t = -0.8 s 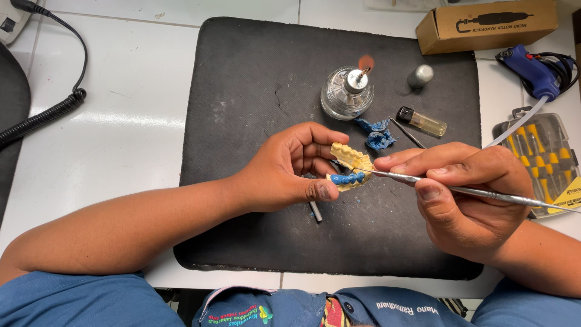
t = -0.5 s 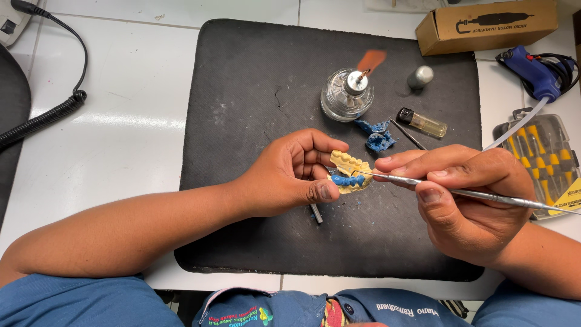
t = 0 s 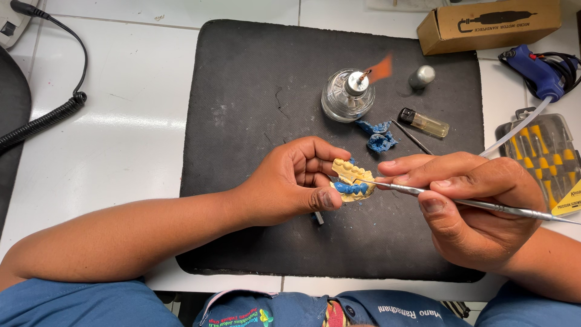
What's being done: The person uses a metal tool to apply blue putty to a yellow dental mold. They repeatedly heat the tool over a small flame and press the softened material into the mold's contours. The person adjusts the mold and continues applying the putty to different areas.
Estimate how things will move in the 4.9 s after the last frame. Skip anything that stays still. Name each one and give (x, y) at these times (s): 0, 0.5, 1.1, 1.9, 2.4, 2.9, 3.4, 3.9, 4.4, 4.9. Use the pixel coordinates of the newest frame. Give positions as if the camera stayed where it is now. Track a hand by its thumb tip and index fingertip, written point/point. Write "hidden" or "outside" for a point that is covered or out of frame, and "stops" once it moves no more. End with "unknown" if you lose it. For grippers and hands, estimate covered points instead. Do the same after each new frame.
yellow dental mold with blue wax: (352, 180) (352, 182) (345, 166) (340, 171) (308, 90) (309, 90) (309, 93) (313, 96) (317, 99) (320, 100)
double-ended metal dental tool: (470, 203) (471, 207) (472, 152) (408, 165) (427, 138) (411, 154) (413, 147) (452, 138) (450, 96) (456, 96)
angular blue wax chunk: hidden hidden (341, 161) (341, 161) (341, 161) (347, 160) (346, 160) (363, 147) stops
left hand: (338, 199)/(346, 160) (339, 202)/(347, 162) (339, 217)/(323, 142) (342, 219)/(309, 163) (312, 129)/(284, 68) (313, 119)/(290, 67) (314, 123)/(293, 70) (315, 128)/(295, 73) (318, 134)/(300, 75) (320, 137)/(301, 78)
right hand: (428, 198)/(443, 179) (427, 203)/(441, 185) (442, 145)/(458, 131) (371, 156)/(383, 150) (386, 138)/(396, 135) (371, 157)/(376, 152) (369, 153)/(377, 136) (410, 130)/(428, 112) (424, 94)/(434, 77) (432, 92)/(444, 79)

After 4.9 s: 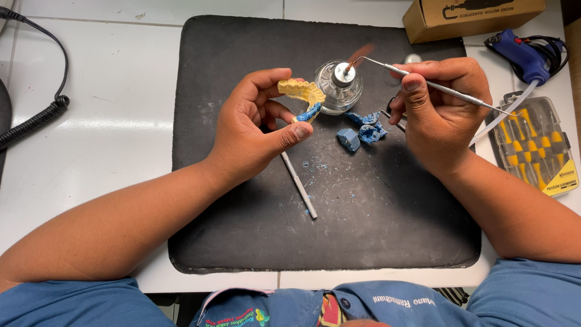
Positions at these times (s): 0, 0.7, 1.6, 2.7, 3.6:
yellow dental mold with blue wax: (306, 96) (336, 146) (338, 150) stops
double-ended metal dental tool: (434, 86) (437, 157) (438, 177) stops
left hand: (308, 132)/(287, 76) (318, 183)/(329, 114) (320, 190)/(331, 123) stops
right hand: (411, 83)/(422, 71) (407, 160)/(420, 144) (391, 179)/(408, 163) stops

